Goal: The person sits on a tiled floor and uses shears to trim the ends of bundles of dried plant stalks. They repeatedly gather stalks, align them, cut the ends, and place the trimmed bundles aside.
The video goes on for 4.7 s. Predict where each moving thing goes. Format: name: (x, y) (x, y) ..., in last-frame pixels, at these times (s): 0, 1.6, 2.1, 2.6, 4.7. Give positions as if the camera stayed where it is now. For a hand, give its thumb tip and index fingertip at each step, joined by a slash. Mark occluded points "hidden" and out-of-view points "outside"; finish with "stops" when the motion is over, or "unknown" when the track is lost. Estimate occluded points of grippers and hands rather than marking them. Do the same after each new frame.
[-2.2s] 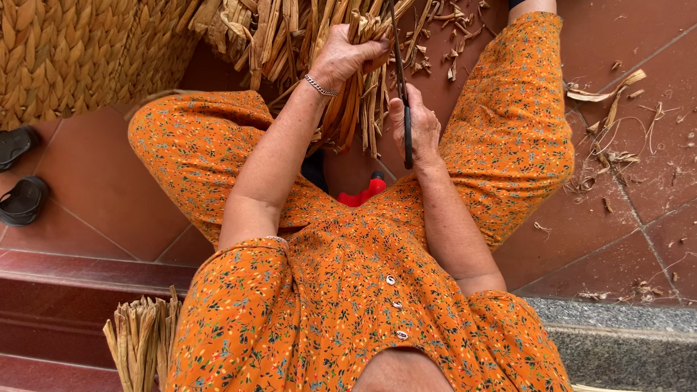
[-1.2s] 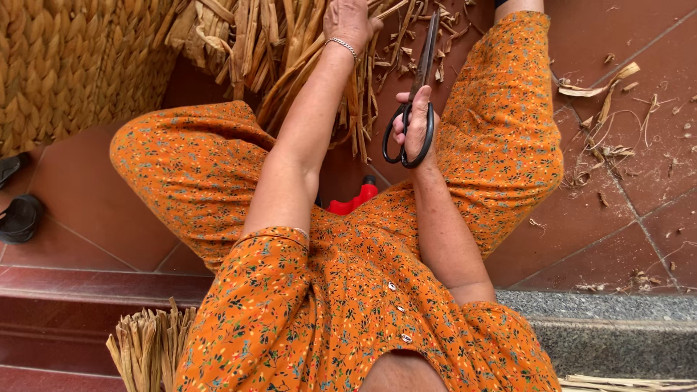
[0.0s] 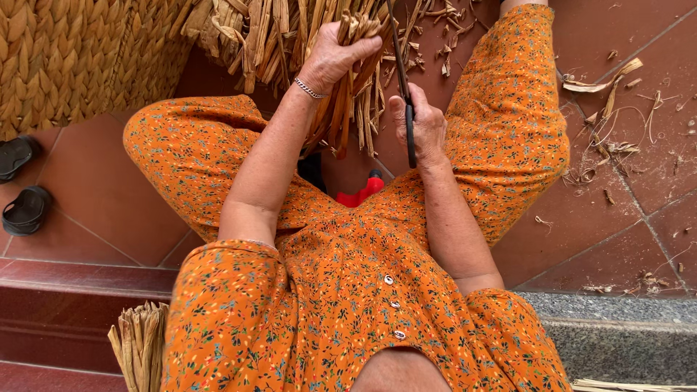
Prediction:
large black-handled shears: (404, 89) (420, 86) (413, 82) (400, 81) (409, 74)
loose bunch of dried stalks: (346, 85) hidden hidden (328, 72) (334, 71)
right hand: (394, 100)/(404, 87) (432, 80)/(406, 97) (413, 84)/(398, 98) (399, 90)/(396, 84) (406, 84)/(403, 82)

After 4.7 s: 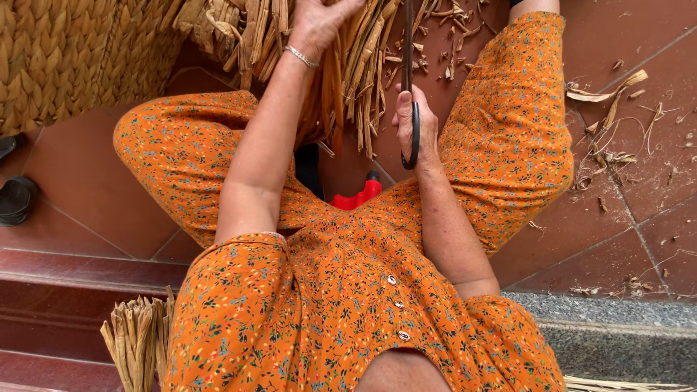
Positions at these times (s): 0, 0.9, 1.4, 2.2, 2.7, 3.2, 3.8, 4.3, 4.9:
large black-handled shears: (407, 83) (399, 94) (402, 89) (432, 87) (424, 89) (430, 87) (413, 96) (406, 97) (406, 99)
loose bunch of dried stalks: (330, 74) (349, 100) (350, 108) (286, 78) (320, 96) (345, 115) (361, 115) stops
left hand: outside (379, 54)/(379, 48) (377, 55)/(376, 50) (333, 40)/(323, 35) (337, 28)/(338, 28) (379, 79)/(380, 70) (391, 56)/(388, 51) (387, 57)/(389, 54) (389, 62)/(391, 58)
right hand: (404, 95)/(401, 89) (389, 109)/(406, 86) (403, 102)/(398, 100) (448, 87)/(414, 96) (392, 100)/(412, 79) (407, 108)/(418, 81) (422, 118)/(402, 97) (403, 116)/(399, 96) (408, 119)/(399, 91)

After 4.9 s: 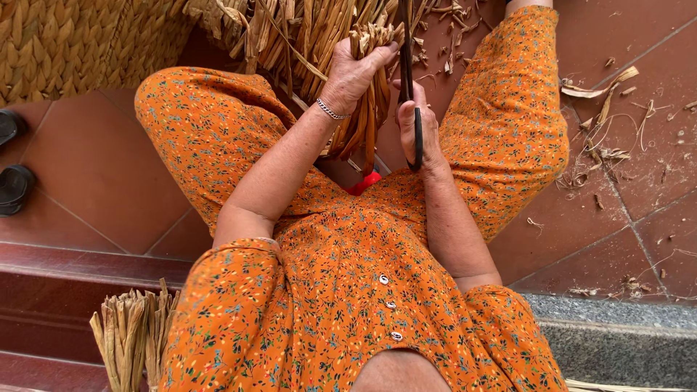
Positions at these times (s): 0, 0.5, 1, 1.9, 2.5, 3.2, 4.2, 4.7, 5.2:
large black-handled shears: (408, 87) (423, 83) (518, 94) (506, 98) (442, 92) (428, 97) (419, 84) (410, 93) (410, 93)
loose bunch of dried stalks: (366, 107) (364, 110) (337, 104) (332, 116) (382, 102) (384, 114) (250, 42) (294, 66) (355, 98)
left hand: (392, 50)/(394, 47) (393, 56)/(391, 57) (409, 113)/(410, 108) (393, 160)/(398, 140) (409, 67)/(411, 57) (414, 84)/(419, 58) (235, 4)/outside unknown
right hand: (410, 103)/(401, 81) (436, 89)/(410, 92) (543, 94)/(494, 89) (522, 100)/(487, 88) (445, 110)/(431, 85) (430, 112)/(424, 88) (408, 106)/(423, 92) (415, 77)/(428, 76) (415, 127)/(303, 78)

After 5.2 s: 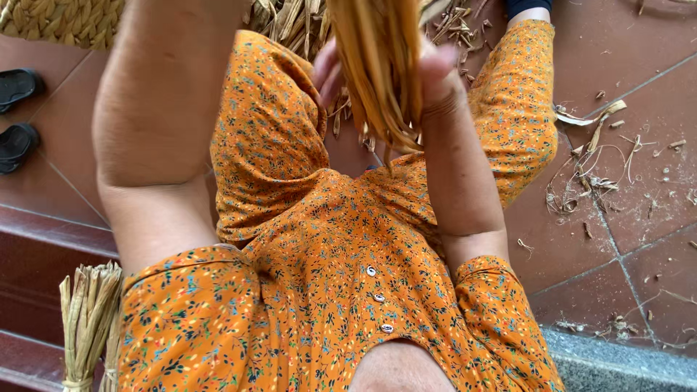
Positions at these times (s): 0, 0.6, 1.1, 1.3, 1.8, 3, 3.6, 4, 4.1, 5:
large black-handled shears: (414, 111) (414, 111) (414, 111) (414, 111) (414, 111) (431, 87) (402, 119) (399, 103) (397, 103) (438, 83)
loose bunch of dried stalks: (379, 54) (230, 85) (329, 100) (345, 89) (323, 68) (315, 65) (319, 84) (323, 85) (322, 86) (329, 86)
right hand: (430, 78)/(334, 40) (342, 59)/(341, 60) (334, 86)/(337, 89) (338, 87)/(340, 86) (457, 53)/(490, 31) (430, 78)/(426, 95) (407, 142)/(387, 121) (393, 126)/(389, 106) (394, 123)/(391, 105) (412, 104)/(446, 75)

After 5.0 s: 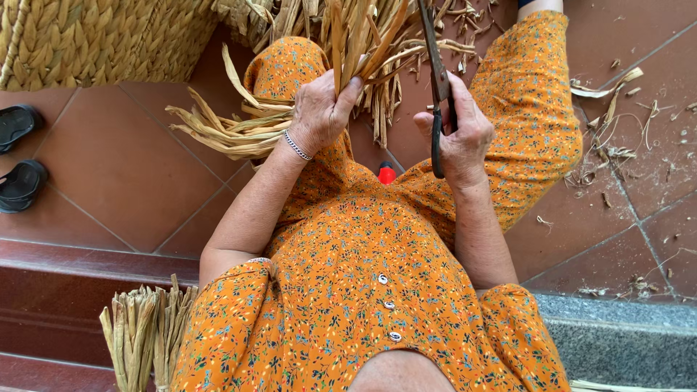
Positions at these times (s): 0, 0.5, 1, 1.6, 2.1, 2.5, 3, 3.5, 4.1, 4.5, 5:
large black-handled shears: (440, 89) (449, 99) (447, 99) (475, 93) (490, 71) (452, 118) (450, 110) (488, 105) (469, 90) (505, 100) (506, 77)
loose bunch of dried stalks: (321, 103) (326, 104) (326, 103) (331, 104) (332, 106) stops
left hand: (357, 78)/(363, 67) (360, 82)/(358, 83) (363, 86)/(362, 79) (365, 90)/(363, 71) (368, 95)/(364, 66) (368, 95)/(360, 56) (367, 102)/(366, 60) (368, 98)/(364, 57) (370, 109)/(375, 68) (370, 95)/(363, 61) (373, 109)/(367, 69)
right hand: (412, 114)/(449, 75) (431, 130)/(455, 87) (424, 114)/(445, 79) (474, 119)/(461, 68) (489, 89)/(455, 69) (480, 161)/(435, 115) (464, 136)/(430, 105) (502, 138)/(448, 104) (457, 112)/(452, 79) (502, 124)/(472, 91) (507, 95)/(473, 80)

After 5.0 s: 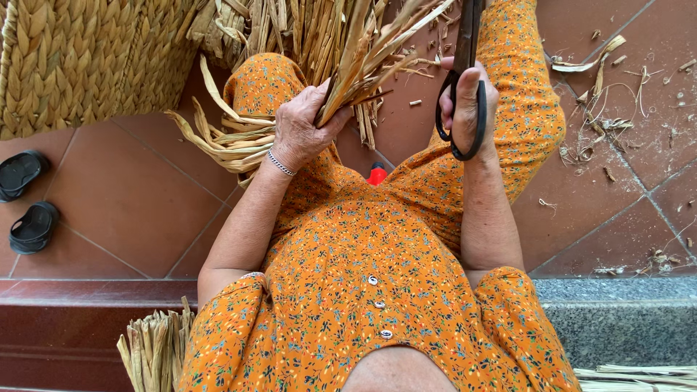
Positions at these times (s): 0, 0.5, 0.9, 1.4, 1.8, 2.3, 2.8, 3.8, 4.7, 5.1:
large black-handled shears: (465, 60) (430, 103) (420, 99) (433, 111) (400, 149) (380, 126) (384, 125) (401, 105) (406, 122) (421, 106)
loose bunch of dried stalks: (313, 114) (301, 102) (299, 105) stops
left hand: (350, 110)/(337, 72) (330, 88)/(326, 74) (329, 92)/(329, 85) (322, 86)/(328, 85) (315, 82)/(327, 76) (322, 89)/(330, 93) (321, 91)/(329, 96) (321, 88)/(333, 72) (319, 85)/(326, 68) (320, 88)/(327, 73)
right hand: (476, 77)/(446, 67) (442, 130)/(416, 104) (425, 122)/(415, 100) (439, 140)/(408, 116) (411, 189)/(389, 139) (392, 149)/(372, 125) (376, 154)/(385, 106) (399, 138)/(384, 114) (408, 155)/(401, 118) (418, 132)/(404, 114)

